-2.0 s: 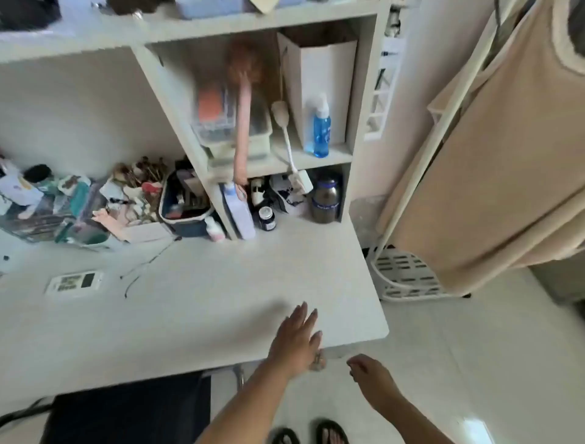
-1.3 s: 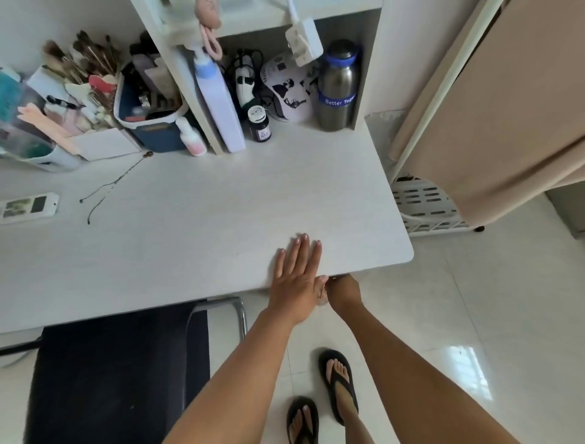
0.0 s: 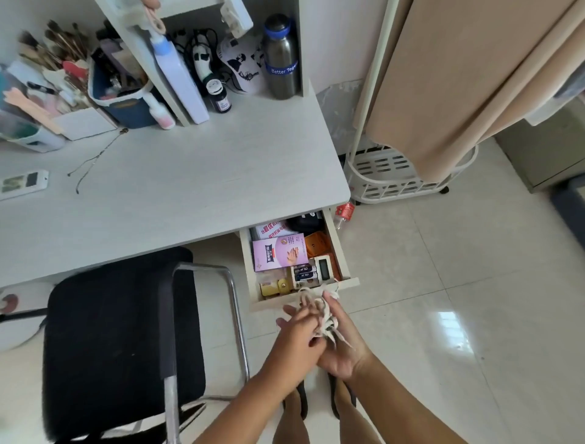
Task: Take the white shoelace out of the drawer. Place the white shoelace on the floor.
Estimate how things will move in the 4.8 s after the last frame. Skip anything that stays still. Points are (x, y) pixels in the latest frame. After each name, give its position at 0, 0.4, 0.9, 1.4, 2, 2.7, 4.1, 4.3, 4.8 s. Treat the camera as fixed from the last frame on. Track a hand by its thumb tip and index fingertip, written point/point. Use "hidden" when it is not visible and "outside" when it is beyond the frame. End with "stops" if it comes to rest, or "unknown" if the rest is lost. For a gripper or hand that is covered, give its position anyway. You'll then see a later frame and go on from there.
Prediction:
white desk drawer: (294, 261) (294, 258) (284, 221) hidden hidden hidden hidden hidden hidden
white shoelace: (322, 314) (356, 313) (330, 280) (304, 241) (225, 316) outside outside outside outside
white shoelace: (322, 314) (358, 314) (324, 272) (293, 228) (210, 336) hidden hidden hidden outside
left hand: (322, 330)/(332, 310) (291, 293)/(295, 292) (250, 213)/(275, 225) (269, 194)/(316, 216) (207, 307)/(228, 312) unknown
right hand: (315, 295)/(291, 307) (348, 305)/(342, 310) (328, 259)/(323, 264) (291, 210)/(282, 212) (210, 308)/(174, 271) outside unknown

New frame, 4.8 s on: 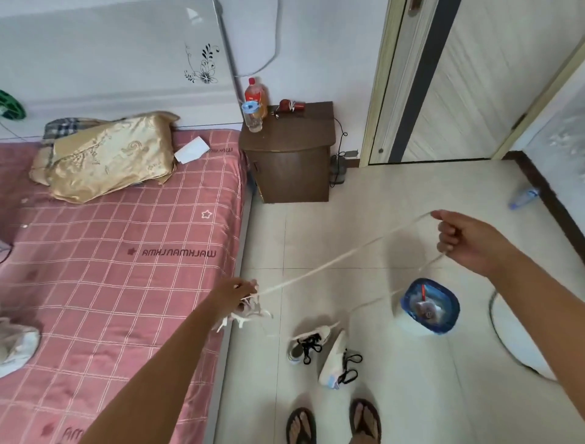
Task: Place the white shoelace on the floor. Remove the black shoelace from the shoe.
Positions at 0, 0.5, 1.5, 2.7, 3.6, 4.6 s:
white shoelace: (247, 311) (268, 295) (292, 308) stops
white shoelace: (375, 243) (366, 243) (371, 289) (369, 299) stops
white and lilac sneaker: (335, 361) (335, 361) (335, 361) (339, 346) (343, 345) (345, 350)
black shoelace: (349, 367) (349, 367) (349, 367) (349, 367) (347, 339) (347, 341)
left hand: (253, 285)/(252, 297) (274, 280)/(277, 287) (287, 287)/(286, 289) (305, 347)/(304, 336) (339, 335)/(342, 339) (343, 319)/(344, 325)
right hand: (439, 213)/(434, 215) (366, 232)/(364, 236) (362, 277)/(364, 277) (348, 347)/(347, 345) (358, 334)/(356, 332) (350, 352)/(348, 340)

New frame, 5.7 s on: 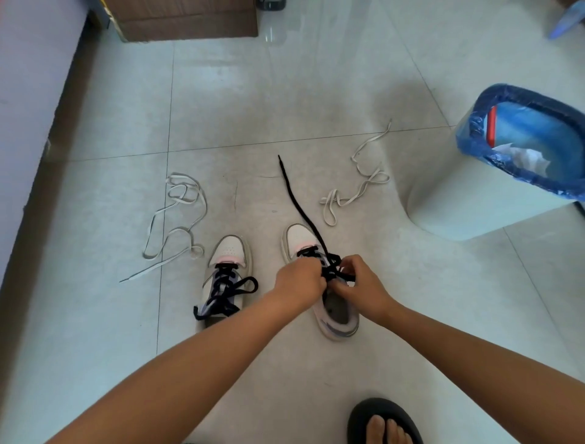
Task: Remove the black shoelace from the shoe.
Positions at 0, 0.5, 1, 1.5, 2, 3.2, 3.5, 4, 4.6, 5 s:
white and lilac sneaker: (322, 284) (331, 285) (332, 286) (320, 284) (320, 284) (322, 275) (331, 275) (331, 276) (356, 162) (331, 229)
black shoelace: (323, 256) (308, 236) (320, 253) (315, 258) (322, 255) (329, 262) (329, 262) (332, 262) (357, 168) (330, 215)
left hand: (317, 272)/(311, 273) (203, 159)/(205, 165) (333, 290)/(325, 276) (304, 287)/(311, 287) (293, 249)/(292, 259) (311, 283)/(304, 262) (308, 279)/(294, 254) (326, 276)/(317, 265) (307, 189)/(282, 147) (309, 250)/(311, 228)
right hand: (331, 281)/(337, 268) (349, 299)/(356, 270) (341, 284)/(337, 279) (357, 273)/(344, 273) (357, 260)/(361, 272) (329, 284)/(345, 277) (356, 289)/(370, 277) (341, 278)/(351, 270) (380, 222)/(424, 197) (351, 253)/(357, 233)

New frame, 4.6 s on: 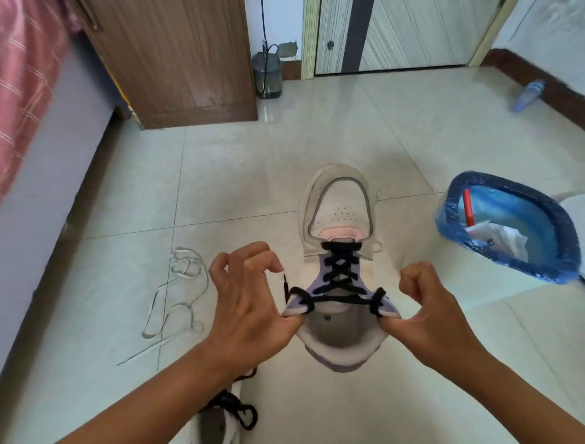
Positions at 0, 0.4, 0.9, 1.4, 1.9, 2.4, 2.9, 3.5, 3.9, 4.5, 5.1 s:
white and lilac sneaker: (340, 270) (325, 315) (331, 362) (336, 365) (331, 360) (330, 359) (328, 354) (325, 350) (338, 349) (340, 350) (349, 350)
black shoelace: (340, 279) (323, 303) (329, 349) (337, 356) (329, 350) (327, 345) (324, 340) (317, 337) (315, 333) (304, 329) (303, 328)
left hand: (298, 295)/(274, 261) (305, 338)/(306, 314) (329, 368)/(308, 372) (330, 356)/(321, 357) (319, 350)/(308, 361) (299, 338)/(303, 335) (309, 340)/(303, 350) (303, 342)/(295, 355) (284, 304)/(295, 318) (258, 281)/(275, 300) (242, 315)/(246, 292)
right hand: (368, 319)/(404, 301) (347, 338)/(350, 319) (332, 370)/(355, 366) (355, 353)/(371, 382) (342, 353)/(350, 352) (354, 348)/(350, 339) (337, 342)/(352, 353) (338, 355)/(347, 347) (353, 352)/(359, 348) (356, 352)/(360, 346) (362, 352)/(373, 350)

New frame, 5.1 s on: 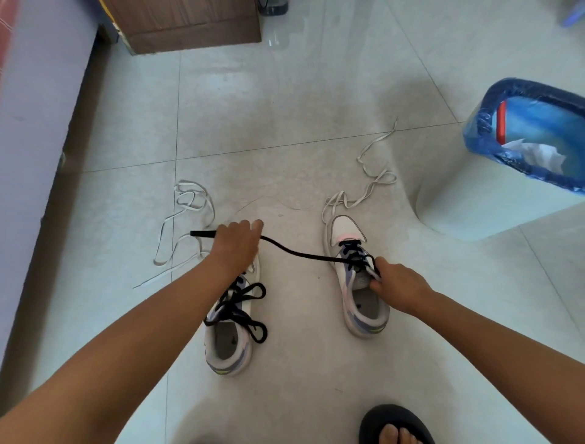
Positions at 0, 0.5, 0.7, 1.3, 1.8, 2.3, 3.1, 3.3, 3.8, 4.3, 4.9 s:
white and lilac sneaker: (357, 276) (342, 275) (335, 278) (325, 279) (324, 279) (324, 280) (325, 280) (323, 279) (321, 281) (326, 284) (335, 285)
black shoelace: (311, 255) (339, 256) (343, 261) (330, 257) (326, 257) (327, 258) (325, 259) (326, 257) (327, 260) stops
left hand: (250, 242)/(252, 221) (323, 290)/(316, 277) (311, 290)/(309, 277) (299, 293)/(299, 282) (299, 290)/(299, 280) (298, 291)/(298, 280) (299, 291)/(299, 279) (299, 290)/(299, 280) (296, 292)/(297, 282) (318, 286)/(305, 285) (308, 280)/(301, 264)
right hand: (370, 278)/(381, 275) (363, 263)/(369, 270) (374, 254)/(376, 253) (371, 240)/(383, 252) (338, 263)/(347, 274) (335, 283)/(356, 300) (338, 275)/(345, 291) (360, 258)/(364, 265) (453, 222)/(453, 218) (344, 274)/(355, 265) (358, 286)/(364, 275)

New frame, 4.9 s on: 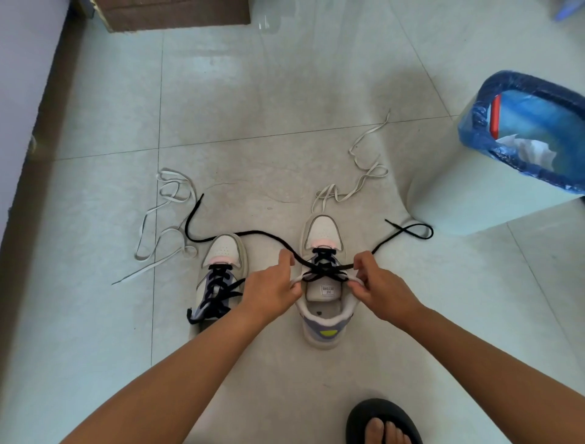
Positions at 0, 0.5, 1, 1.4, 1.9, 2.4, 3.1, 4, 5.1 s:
white and lilac sneaker: (324, 281) (330, 283) (331, 286) (333, 286) (333, 287) (336, 286) (343, 285) (345, 284) (328, 286)
left hand: (297, 276)/(291, 259) (322, 266)/(312, 278) (312, 268)/(311, 271) (291, 270)/(294, 261) (288, 267)/(288, 272) (327, 278)/(323, 293) (324, 275)/(326, 268) (340, 290)/(325, 285) (301, 303)/(300, 287)
right hand: (348, 282)/(354, 271) (338, 284)/(344, 271) (343, 281)/(343, 271) (346, 282)/(349, 274) (348, 287)/(358, 287) (349, 286)/(358, 283) (361, 286)/(366, 281) (350, 271)/(360, 272) (344, 258)/(352, 281)

